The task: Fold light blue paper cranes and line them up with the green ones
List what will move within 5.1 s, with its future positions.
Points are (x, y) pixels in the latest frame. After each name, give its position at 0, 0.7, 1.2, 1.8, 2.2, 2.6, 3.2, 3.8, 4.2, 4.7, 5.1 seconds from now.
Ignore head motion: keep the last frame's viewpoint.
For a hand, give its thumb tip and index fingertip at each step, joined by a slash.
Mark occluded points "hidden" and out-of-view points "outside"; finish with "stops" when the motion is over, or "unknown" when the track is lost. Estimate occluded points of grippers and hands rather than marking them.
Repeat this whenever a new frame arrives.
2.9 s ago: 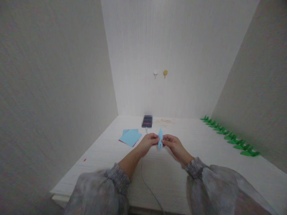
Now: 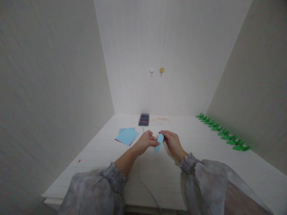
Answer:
light blue paper crane: (160, 141) (155, 134) (153, 132) (148, 129) (154, 132) (152, 134) (155, 134) stops
left hand: (161, 145)/(153, 136) (157, 135)/(152, 130) (155, 133)/(147, 128) (150, 127)/(140, 125) (155, 133)/(146, 129) (152, 131)/(143, 128) (156, 135)/(152, 133) (156, 136)/(156, 132) (156, 137)/(156, 134) (156, 136)/(156, 135) (157, 137)/(153, 131)
right hand: (163, 130)/(161, 132) (155, 140)/(155, 144) (152, 140)/(157, 145) (150, 144)/(153, 149) (152, 141)/(155, 144) (151, 144)/(155, 149) (157, 137)/(158, 133) (159, 136)/(160, 131) (159, 136)/(159, 135) (161, 135)/(159, 136) (159, 137)/(159, 133)

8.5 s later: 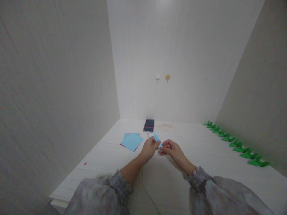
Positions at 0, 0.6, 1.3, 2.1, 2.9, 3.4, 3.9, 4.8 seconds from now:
light blue paper crane: (158, 142) (158, 144) (159, 145) (156, 143) (161, 140) (160, 143) (160, 146) (161, 149)

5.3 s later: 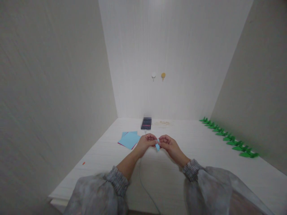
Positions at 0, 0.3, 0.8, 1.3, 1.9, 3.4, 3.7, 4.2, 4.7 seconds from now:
light blue paper crane: (157, 146) (157, 147) (157, 143) (159, 145) (158, 141) (161, 137) stops
right hand: (159, 143)/(160, 140) (159, 144)/(161, 140) (156, 144)/(157, 144) (158, 141)/(158, 144) (156, 143)/(158, 142) (162, 137)/(162, 136) (160, 141)/(161, 135) stops

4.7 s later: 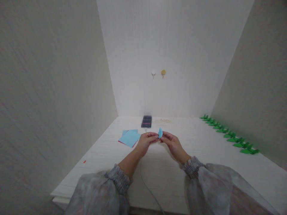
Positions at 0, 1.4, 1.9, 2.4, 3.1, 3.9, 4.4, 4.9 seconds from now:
left hand: (158, 137)/(159, 136) (159, 137)/(158, 135) (159, 137)/(157, 134) (160, 138)/(159, 136) (161, 140)/(158, 137) (161, 142)/(160, 140) stops
right hand: (162, 138)/(159, 132) (162, 137)/(160, 135) (162, 138)/(162, 136) (162, 138)/(162, 136) (161, 136)/(161, 136) (163, 136)/(162, 137) (163, 135)/(162, 138) (161, 137)/(159, 138)

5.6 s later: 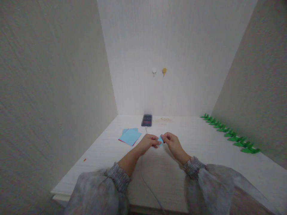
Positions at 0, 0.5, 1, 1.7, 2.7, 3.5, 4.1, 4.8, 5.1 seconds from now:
light blue paper crane: (160, 140) (160, 138) (160, 136) (160, 136) (160, 137) (160, 138) (158, 141) (159, 135) (158, 133)
left hand: (162, 143)/(161, 144) (161, 142)/(160, 143) (161, 140)/(157, 134) (161, 139)/(158, 133) (159, 135)/(158, 136) (160, 136)/(158, 137) (159, 134)/(157, 135) (160, 138)/(155, 132) (159, 137)/(152, 131)
right hand: (162, 135)/(163, 140) (165, 132)/(162, 137) (161, 137)/(161, 138) (160, 138)/(159, 139) (160, 137)/(159, 138) (160, 137)/(159, 139) (158, 140)/(157, 142) (163, 135)/(159, 135) (160, 138)/(160, 138)

